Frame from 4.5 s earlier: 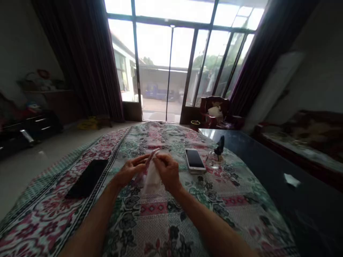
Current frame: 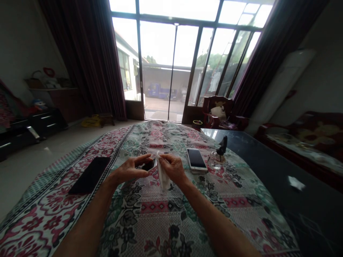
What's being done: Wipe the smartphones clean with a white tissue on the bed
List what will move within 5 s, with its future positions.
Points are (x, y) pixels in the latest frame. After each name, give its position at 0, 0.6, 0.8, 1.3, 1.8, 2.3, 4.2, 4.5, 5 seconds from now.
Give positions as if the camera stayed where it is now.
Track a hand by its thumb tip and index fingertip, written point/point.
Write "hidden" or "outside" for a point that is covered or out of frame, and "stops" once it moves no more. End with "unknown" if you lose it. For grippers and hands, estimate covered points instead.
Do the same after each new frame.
white smartphone with black screen: (145, 166) (145, 166) (142, 164) (146, 168) (146, 167) (144, 167) (151, 179) (151, 178) (149, 181)
white tissue: (163, 173) (162, 174) (157, 177) (162, 174) (162, 175) (165, 173) (168, 178) (164, 172) (145, 165)
left hand: (148, 174)/(152, 154) (148, 174)/(153, 156) (145, 170)/(148, 152) (150, 175)/(155, 156) (150, 175)/(154, 156) (149, 173)/(150, 156) (139, 184)/(145, 164) (135, 179)/(139, 161) (136, 178)/(138, 160)
right hand: (160, 158)/(156, 157) (160, 158)/(157, 158) (154, 161)/(151, 160) (160, 158)/(158, 159) (159, 159)/(157, 161) (161, 159)/(159, 161) (170, 184)/(163, 188) (165, 176)/(158, 177) (147, 174)/(138, 178)

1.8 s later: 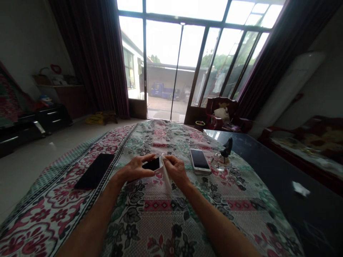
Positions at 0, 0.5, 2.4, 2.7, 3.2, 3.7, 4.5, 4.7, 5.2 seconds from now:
white smartphone with black screen: (150, 166) (147, 165) (154, 178) (154, 177) (152, 180) (159, 179) (160, 179) (160, 180) (161, 177)
white tissue: (166, 174) (169, 173) (172, 177) (168, 171) (149, 163) (160, 182) (159, 162) (158, 164) (159, 191)
left hand: (153, 173)/(158, 155) (152, 172)/(153, 155) (142, 182)/(149, 162) (139, 177)/(142, 159) (140, 176)/(142, 159) (148, 172)/(153, 156) (147, 169)/(152, 154) stops
right hand: (163, 158)/(160, 160) (165, 158)/(163, 160) (173, 183)/(166, 187) (169, 175)/(161, 176) (150, 173)/(142, 176) (162, 192)/(154, 193) (158, 166)/(149, 167) (158, 171)/(148, 172) (149, 204)/(141, 207)

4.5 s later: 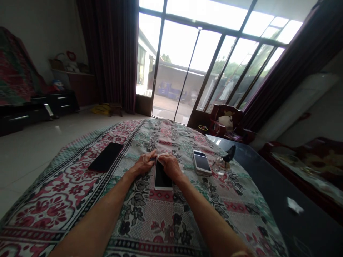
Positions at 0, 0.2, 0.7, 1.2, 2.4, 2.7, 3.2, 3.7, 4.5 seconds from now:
white smartphone with black screen: (163, 173) (163, 174) (164, 172) (163, 173) (164, 169) (164, 167) (165, 164) (167, 162) (207, 160)
white tissue: (165, 157) (165, 159) (163, 183) (162, 218) (166, 214) stops
left hand: (152, 162)/(158, 149) (152, 162)/(158, 151) (153, 162)/(158, 151) (154, 163)/(158, 151) (160, 165)/(158, 165) (161, 162)/(155, 165) (163, 161)/(155, 167) (163, 159)/(157, 165) (197, 157)/(198, 162)
right hand: (163, 161)/(155, 161) (163, 166)/(154, 165) (154, 193)/(147, 194) (156, 215)/(149, 209) (170, 186)/(171, 183) (170, 183)/(171, 180) (169, 180)/(170, 177) (171, 177)/(169, 172) (214, 171)/(208, 166)

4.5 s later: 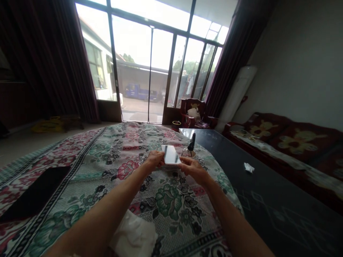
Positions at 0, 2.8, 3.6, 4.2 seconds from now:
dark blue smartphone: (39, 192) (39, 192) (46, 183) (48, 188)
left hand: (164, 155)/(165, 160) (168, 159)/(171, 158) (54, 185)/(57, 172) (50, 198)/(31, 187)
right hand: (178, 164)/(174, 160) (178, 164)/(175, 158) (148, 196)/(146, 191) (76, 211)/(74, 195)

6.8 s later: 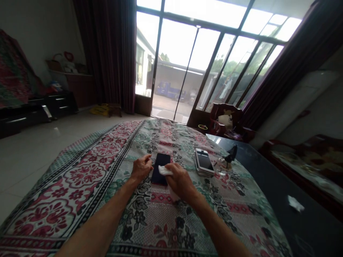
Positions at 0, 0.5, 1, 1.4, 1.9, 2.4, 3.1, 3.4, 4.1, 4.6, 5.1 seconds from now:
white tissue: (168, 176) (161, 171) (163, 157) (163, 159) (163, 179) (159, 176) (155, 183) (159, 174) (161, 157) (161, 176) (161, 180)
left hand: (151, 160)/(153, 156) (152, 165)/(156, 164) (153, 166)/(157, 164) (154, 167)/(156, 163) (153, 167)/(157, 162) (154, 167)/(158, 162) (154, 165)/(158, 162) (154, 165)/(158, 162) (154, 165)/(158, 162) (154, 166)/(158, 162) (157, 156)/(161, 155)
right hand: (167, 177)/(163, 171) (161, 179)/(153, 177) (162, 161)/(157, 161) (164, 167)/(156, 161) (166, 194)/(157, 188) (161, 180)/(159, 182) (159, 187)/(155, 188) (160, 177)/(157, 179) (162, 158)/(159, 159) (163, 184)/(157, 186) (163, 188)/(157, 190)

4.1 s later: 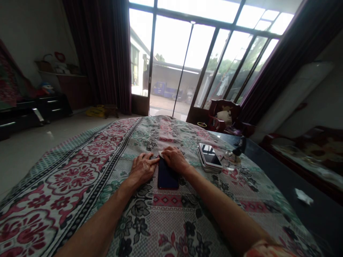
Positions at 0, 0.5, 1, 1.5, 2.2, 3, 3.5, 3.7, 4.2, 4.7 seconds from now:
white tissue: (162, 153) (164, 175) (166, 179) (164, 180) (163, 163) (164, 179) (164, 157) (164, 156) (169, 183) (158, 169)
dark blue smartphone: (168, 172) (168, 170) (167, 168) (167, 168) (168, 171) (169, 170) (169, 175) (170, 175) (169, 171) (160, 164)
left hand: (155, 163)/(160, 160) (155, 164)/(160, 160) (158, 153)/(162, 152) (159, 153)/(162, 152) (159, 153)/(162, 151) (160, 154)/(162, 153) (161, 154)/(162, 153) (161, 154)/(163, 153) (160, 155)/(162, 153) (157, 149)/(159, 151)
right hand: (163, 154)/(161, 156) (166, 183)/(159, 185) (168, 188)/(160, 190) (166, 190)/(159, 188) (165, 166)/(159, 168) (169, 190)/(161, 191) (167, 159)/(160, 159) (168, 159)/(161, 159) (175, 196)/(159, 185) (164, 183)/(154, 172)

